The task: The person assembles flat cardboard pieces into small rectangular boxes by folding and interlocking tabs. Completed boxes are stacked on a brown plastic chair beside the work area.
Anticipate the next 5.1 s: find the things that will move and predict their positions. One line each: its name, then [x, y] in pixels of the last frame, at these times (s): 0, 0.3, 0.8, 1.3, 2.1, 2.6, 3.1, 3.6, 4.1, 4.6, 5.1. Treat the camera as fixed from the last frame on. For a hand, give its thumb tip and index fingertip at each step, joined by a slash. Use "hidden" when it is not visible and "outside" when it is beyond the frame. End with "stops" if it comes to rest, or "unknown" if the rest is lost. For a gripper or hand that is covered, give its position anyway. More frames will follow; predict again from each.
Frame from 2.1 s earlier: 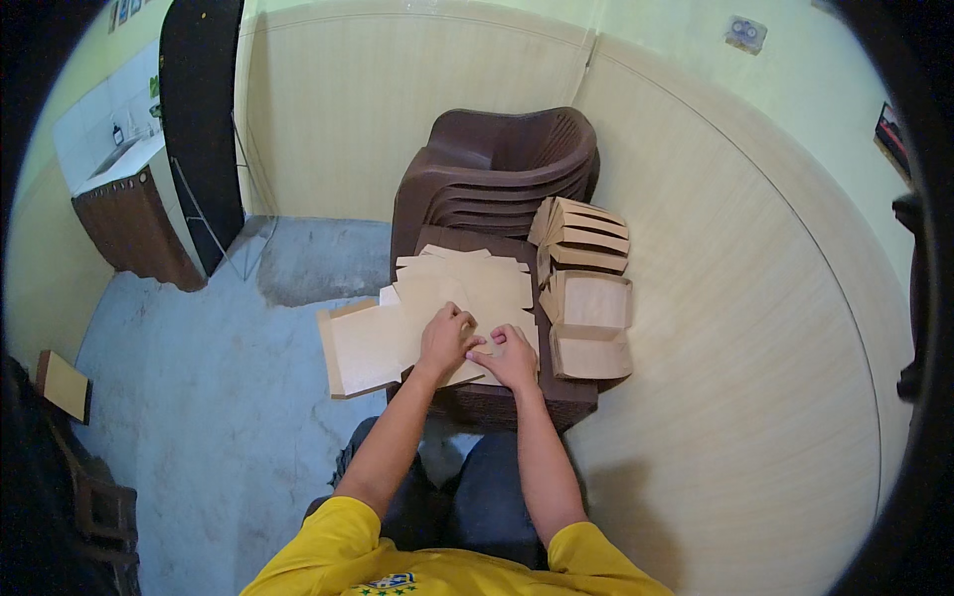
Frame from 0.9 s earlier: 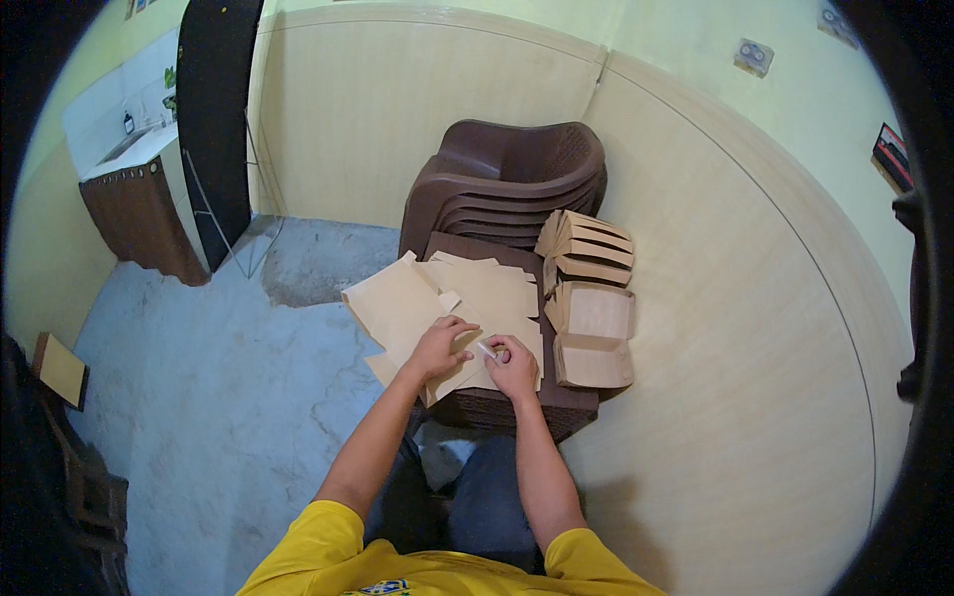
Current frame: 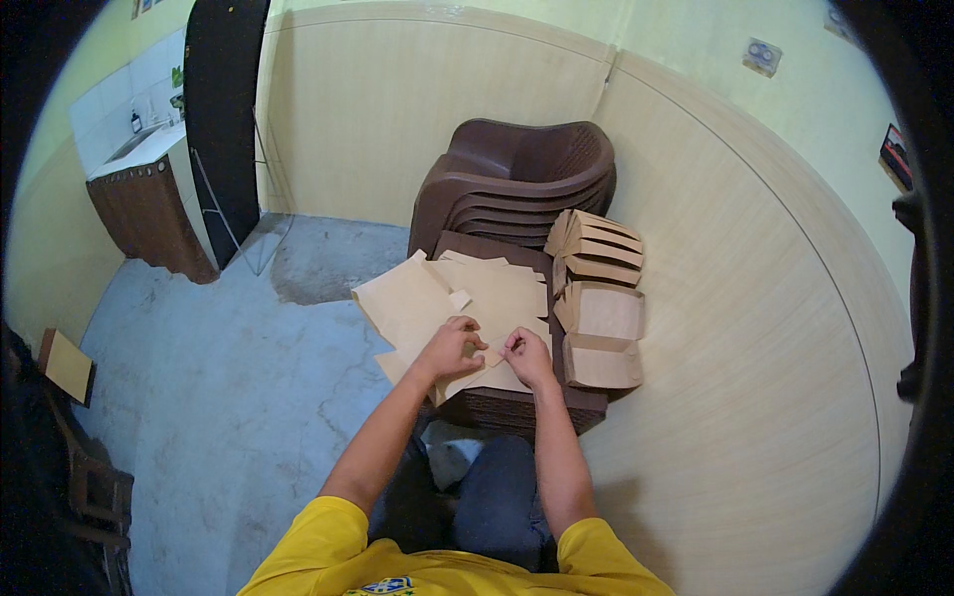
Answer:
brown cardboard box blank: [423, 326] [426, 325] [436, 328] [442, 338] [430, 341] [429, 341] [426, 337] [423, 337] [429, 335] stops
left hand: [480, 361]/[482, 347] [480, 338]/[475, 324] [484, 379]/[487, 341] [470, 384]/[478, 371] [467, 379]/[466, 360] [470, 376]/[474, 368] [469, 371]/[465, 370] [463, 371]/[461, 367] [386, 373]/[370, 348] [439, 396]/[438, 387] [437, 389]/[435, 385]
right hand: [497, 351]/[509, 347] [497, 355]/[502, 349] [506, 337]/[507, 343] [492, 368]/[497, 353] [478, 371]/[493, 360] [477, 371]/[487, 364] [479, 370]/[478, 365] [468, 375]/[473, 365] [482, 356]/[489, 343] [448, 380]/[454, 376] [459, 380]/[457, 375]

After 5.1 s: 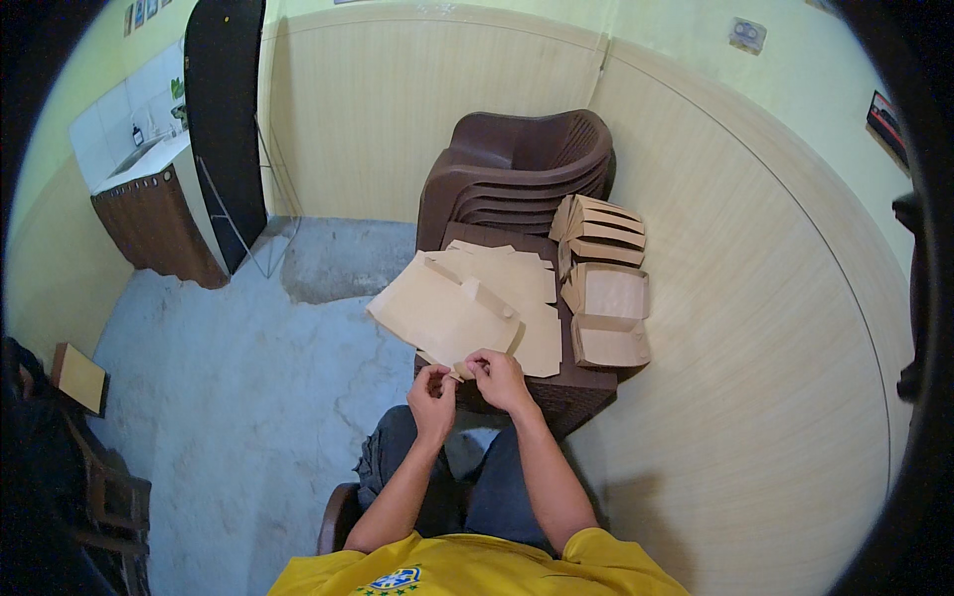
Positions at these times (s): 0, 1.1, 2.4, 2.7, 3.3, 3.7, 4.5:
brown cardboard box blank: [444, 316] [456, 298] [510, 323] [511, 332] [494, 327] [492, 329] [506, 345]
left hand: [450, 374]/[447, 371] [457, 369]/[440, 363] [452, 389]/[448, 366] [452, 389]/[449, 365] [445, 336]/[440, 339] [439, 351]/[439, 343] [451, 365]/[442, 345]
right hand: [471, 365]/[469, 360] [463, 373]/[462, 365] [455, 366]/[461, 366] [462, 356]/[470, 349] [454, 369]/[460, 358] [456, 365]/[460, 353] [462, 347]/[468, 347]

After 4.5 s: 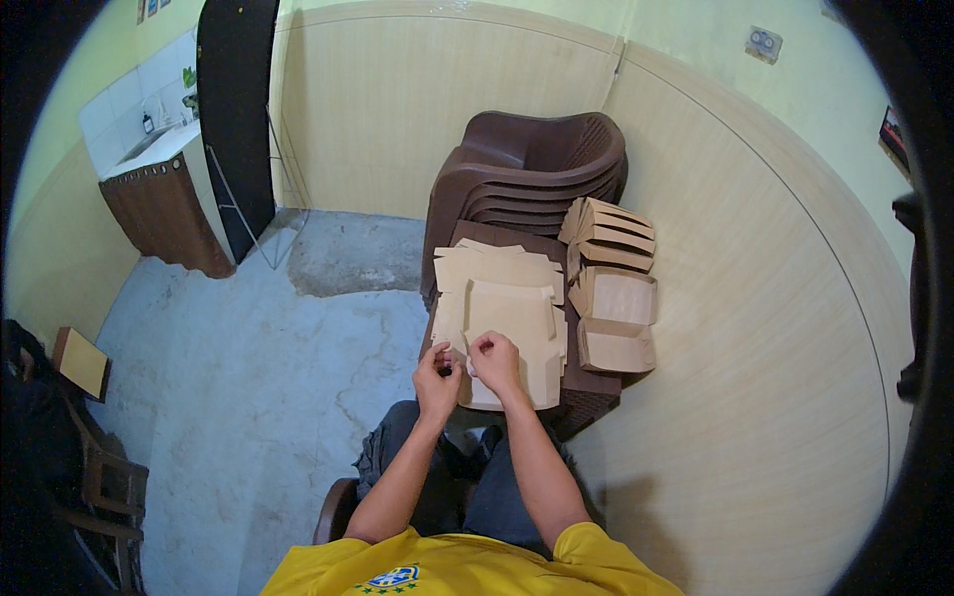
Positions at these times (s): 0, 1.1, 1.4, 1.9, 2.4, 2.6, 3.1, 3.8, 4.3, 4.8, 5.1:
brown cardboard box blank: [511, 346] [529, 355] [535, 360] [536, 365] [540, 370] [543, 369] [541, 362] [514, 348] [493, 360] [487, 363] [480, 354]
left hand: [456, 364]/[448, 343] [459, 362]/[452, 351] [469, 361]/[464, 349] [475, 364]/[468, 351] [480, 361]/[472, 349] [481, 358]/[476, 346] [490, 362]/[485, 339] [462, 355]/[458, 342] [459, 342]/[454, 337] [456, 348]/[448, 353] [445, 338]/[421, 318]
right hand: [468, 346]/[473, 346] [473, 370]/[473, 364] [484, 368]/[483, 364] [483, 371]/[484, 358] [498, 369]/[499, 355] [513, 366]/[509, 352] [496, 356]/[495, 343] [553, 361]/[570, 360] [525, 363]/[535, 344] [526, 359]/[533, 348] [522, 352]/[528, 345]

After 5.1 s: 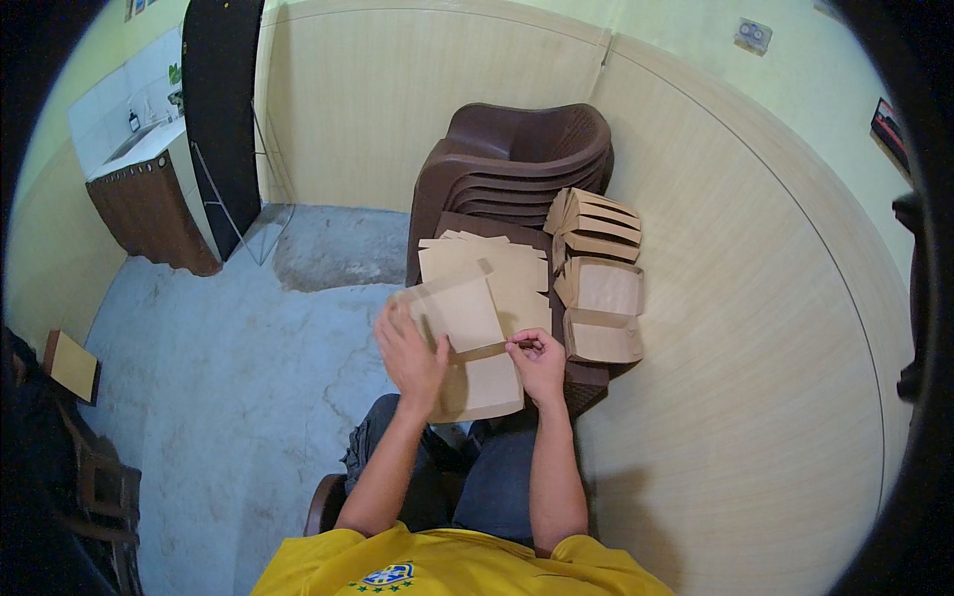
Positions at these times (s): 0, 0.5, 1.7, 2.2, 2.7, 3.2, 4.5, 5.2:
brown cardboard box blank: [465, 346] [436, 349] [433, 382] [426, 372] [433, 377] [423, 365] [463, 346] [457, 356]
left hand: [429, 330]/[404, 310] [481, 348]/[473, 330] [490, 371]/[483, 370] [480, 360]/[473, 353] [478, 360]/[475, 350] [471, 350]/[470, 343] [422, 365]/[420, 331] [422, 364]/[421, 331]
right hand: [507, 344]/[513, 337] [493, 358]/[491, 342] [492, 353]/[501, 349] [491, 349]/[499, 346] [489, 351]/[497, 352] [486, 351]/[484, 344] [503, 348]/[531, 317] [487, 362]/[489, 334]

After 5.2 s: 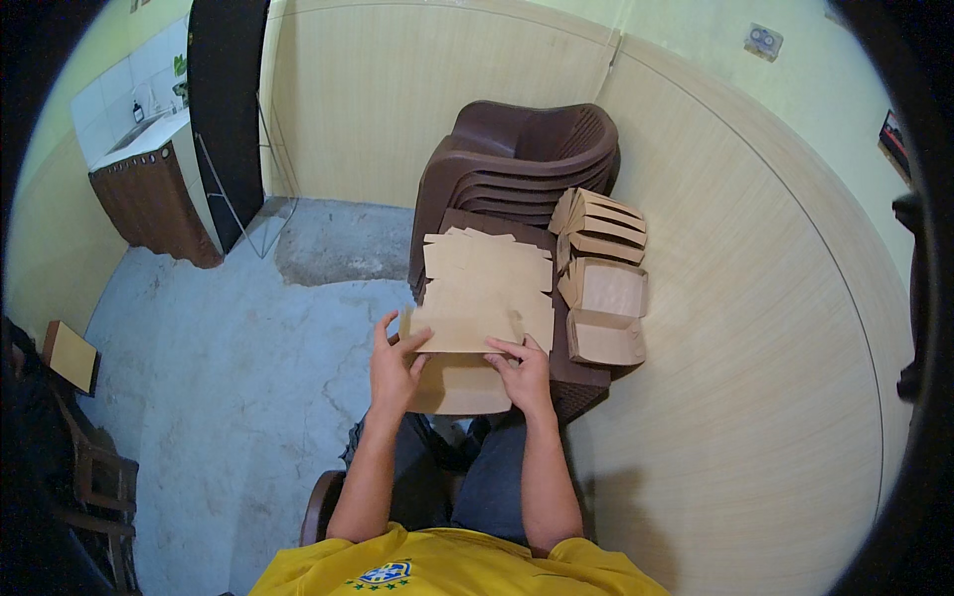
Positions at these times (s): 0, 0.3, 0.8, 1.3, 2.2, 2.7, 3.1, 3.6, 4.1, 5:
brown cardboard box blank: [459, 355] [466, 350] [463, 380] [462, 390] [447, 383] [447, 382] [447, 392] stops
left hand: [424, 362]/[424, 328] [416, 340]/[379, 301] [419, 349]/[406, 315] [407, 349]/[409, 334] [471, 336]/[473, 333] [462, 340]/[469, 341] [462, 345]/[466, 346] [470, 349]/[471, 348] stops
right hand: [489, 362]/[492, 333] [507, 345]/[535, 307] [510, 348]/[518, 312] [514, 356]/[518, 332] [478, 346]/[481, 332] [470, 357]/[480, 342] [473, 359]/[475, 348] [485, 349]/[482, 346] [486, 350]/[483, 345] [478, 356]/[475, 351]

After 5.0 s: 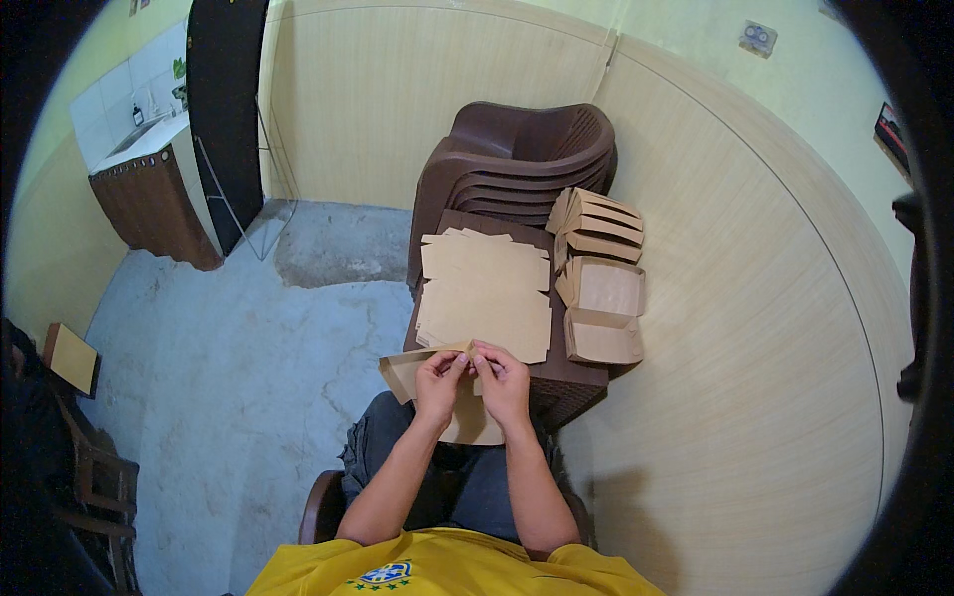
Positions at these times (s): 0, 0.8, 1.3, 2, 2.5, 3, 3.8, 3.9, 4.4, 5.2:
brown cardboard box blank: [444, 393] [446, 397] [449, 395] [439, 410] [444, 398] [426, 348] [459, 325] [451, 322] [443, 337] [438, 321]
left hand: [464, 354]/[466, 354] [468, 359]/[469, 357] [464, 358]/[459, 354] [468, 357]/[471, 358] [466, 356]/[469, 355] [489, 392]/[499, 383] [510, 376]/[506, 359] [512, 371]/[506, 358] [508, 390]/[503, 368] [485, 372]/[480, 364]
right hand: [475, 355]/[473, 350] [479, 358]/[478, 354] [470, 359]/[470, 352] [477, 358]/[477, 351] [473, 363]/[471, 352] [513, 354]/[521, 320] [519, 357]/[519, 334] [508, 361]/[506, 334] [513, 357]/[514, 358] [494, 361]/[501, 354]

